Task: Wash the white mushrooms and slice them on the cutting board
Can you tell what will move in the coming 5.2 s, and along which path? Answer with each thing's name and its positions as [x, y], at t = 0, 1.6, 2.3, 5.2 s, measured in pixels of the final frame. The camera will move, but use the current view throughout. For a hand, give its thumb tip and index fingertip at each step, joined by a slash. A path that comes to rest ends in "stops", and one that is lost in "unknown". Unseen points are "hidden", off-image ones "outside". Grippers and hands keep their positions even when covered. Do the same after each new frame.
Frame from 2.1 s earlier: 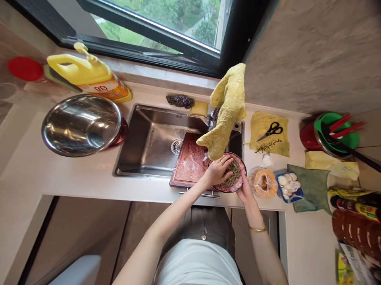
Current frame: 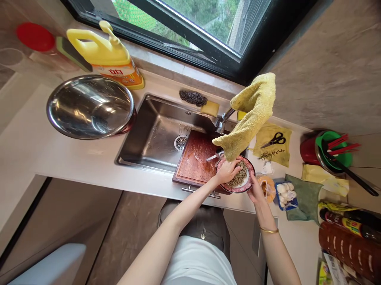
red patterned bowl of chopped greens: [237, 174] [241, 174] [246, 174] [214, 165]
left hand: [240, 168]/[241, 162] [244, 167]/[247, 162] [247, 165]/[250, 161] [211, 167]/[220, 160]

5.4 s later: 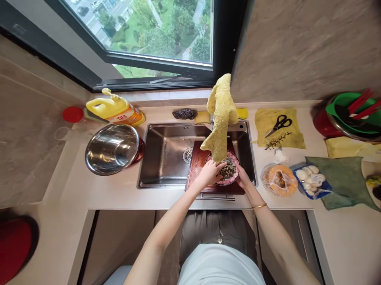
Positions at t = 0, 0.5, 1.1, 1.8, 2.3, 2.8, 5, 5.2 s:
red patterned bowl of chopped greens: [224, 169] [216, 179] [188, 177] [184, 180] [182, 181] [183, 185] [189, 175] [188, 174]
left hand: [220, 176]/[227, 163] [213, 178]/[220, 174] [195, 187]/[194, 172] [184, 188]/[185, 172] [186, 196]/[184, 174] [186, 198]/[181, 174] [182, 165]/[189, 161] [183, 163]/[188, 159]
right hand: [234, 162]/[228, 160] [228, 172]/[221, 170] [199, 169]/[194, 168] [195, 171]/[190, 171] [193, 171]/[188, 170] [192, 173]/[188, 173] [194, 166]/[193, 163] [192, 163]/[192, 161]

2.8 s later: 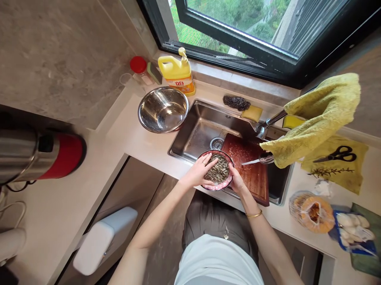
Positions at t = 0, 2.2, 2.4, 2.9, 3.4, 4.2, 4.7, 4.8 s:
red patterned bowl of chopped greens: [216, 170] [222, 164] [222, 162] [224, 160] stops
left hand: [215, 183]/[219, 160] [220, 152]/[227, 151] [222, 150]/[227, 149] [223, 150]/[229, 148] [225, 150]/[230, 148] stops
right hand: [228, 164]/[222, 161] [233, 157]/[230, 155] [232, 154]/[230, 152] [230, 153]/[229, 149] [231, 152]/[229, 147] stops

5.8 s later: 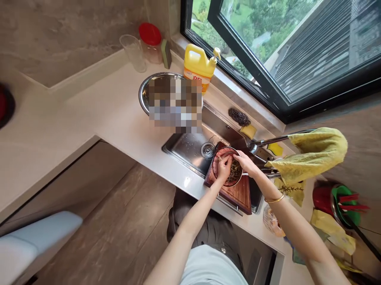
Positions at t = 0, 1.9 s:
red patterned bowl of chopped greens: [228, 166] [118, 82]
left hand: [231, 157]/[235, 155] [109, 86]/[116, 84]

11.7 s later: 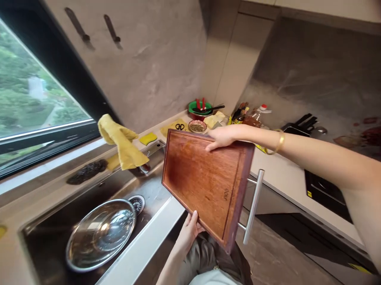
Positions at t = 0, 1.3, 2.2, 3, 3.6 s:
wooden cutting board: [204, 184] [273, 158] [261, 153] [261, 153] hidden
blue tray of white mushrooms: hidden [213, 141] [212, 142] [188, 147] [146, 203]
left hand: [198, 212]/[202, 208] [267, 178]/[263, 183] unknown
right hand: [213, 117]/[210, 125] [269, 152]/[266, 152] [216, 143]/[218, 145] [197, 148]/[198, 149] [160, 193]/[164, 194]

